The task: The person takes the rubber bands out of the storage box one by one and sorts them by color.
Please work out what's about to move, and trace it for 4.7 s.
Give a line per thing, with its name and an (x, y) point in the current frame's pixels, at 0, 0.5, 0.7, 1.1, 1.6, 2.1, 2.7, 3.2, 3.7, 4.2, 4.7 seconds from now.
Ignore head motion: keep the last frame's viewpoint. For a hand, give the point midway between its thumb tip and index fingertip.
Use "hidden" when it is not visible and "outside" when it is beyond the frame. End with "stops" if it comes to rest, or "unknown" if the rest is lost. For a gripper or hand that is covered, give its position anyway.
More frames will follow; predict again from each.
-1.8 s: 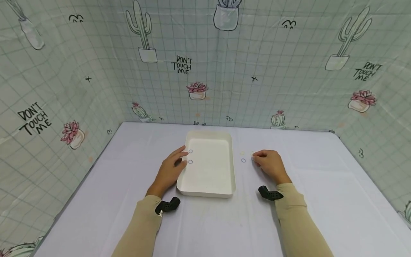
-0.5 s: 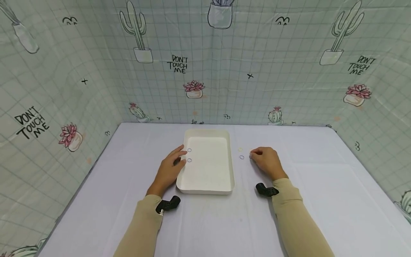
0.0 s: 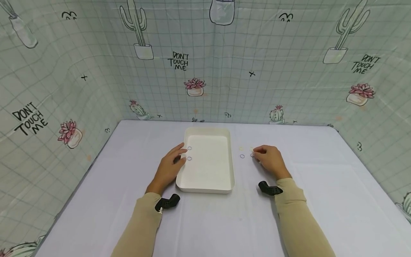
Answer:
right hand: (255, 152) (254, 154) (254, 154) (254, 151) (250, 148) (238, 144) (220, 136) (209, 140) (201, 147) (199, 149) (199, 151)

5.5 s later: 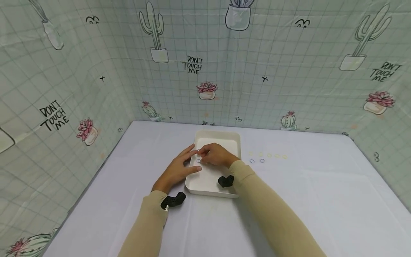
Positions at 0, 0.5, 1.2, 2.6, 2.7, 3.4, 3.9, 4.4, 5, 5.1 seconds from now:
purple rubber band: (198, 161) (198, 161) (199, 160) (233, 149) (235, 149) (258, 149) (273, 150) (274, 157) (271, 160) (270, 160)
right hand: (202, 157) (201, 159) (202, 161) (235, 147) (238, 148) (260, 148) (275, 148) (275, 156) (273, 159) (272, 159)

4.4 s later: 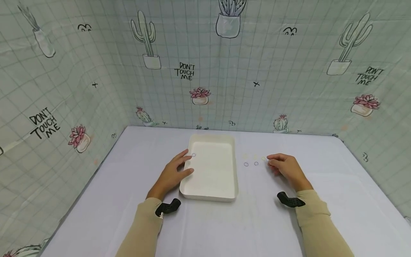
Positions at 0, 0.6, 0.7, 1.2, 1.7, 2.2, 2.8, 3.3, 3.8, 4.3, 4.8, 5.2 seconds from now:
right hand: (268, 159) (266, 161) (265, 161) (265, 162) (265, 162) (266, 161) (268, 161) (269, 159) (269, 159) (270, 156) (269, 155) (261, 152)

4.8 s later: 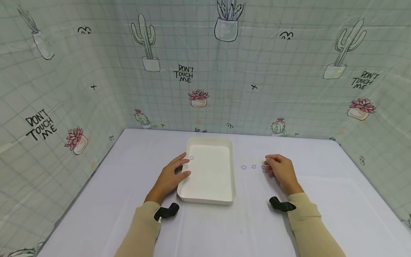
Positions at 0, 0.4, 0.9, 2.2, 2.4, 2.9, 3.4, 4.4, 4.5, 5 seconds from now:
right hand: (267, 157) (259, 155) (248, 150) (222, 143) (218, 143) (207, 146) (200, 152) (196, 155) stops

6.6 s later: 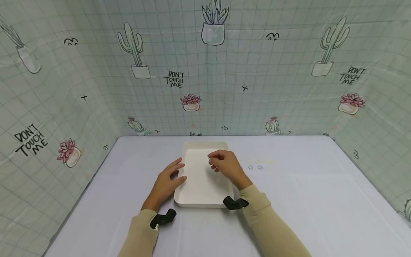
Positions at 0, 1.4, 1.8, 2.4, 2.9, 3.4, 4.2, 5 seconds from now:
purple rubber band: (208, 158) (254, 156) (264, 160) (267, 163) stops
right hand: (212, 158) (256, 156) (264, 159) (267, 162) (268, 163) (265, 163) (266, 163) (270, 161)

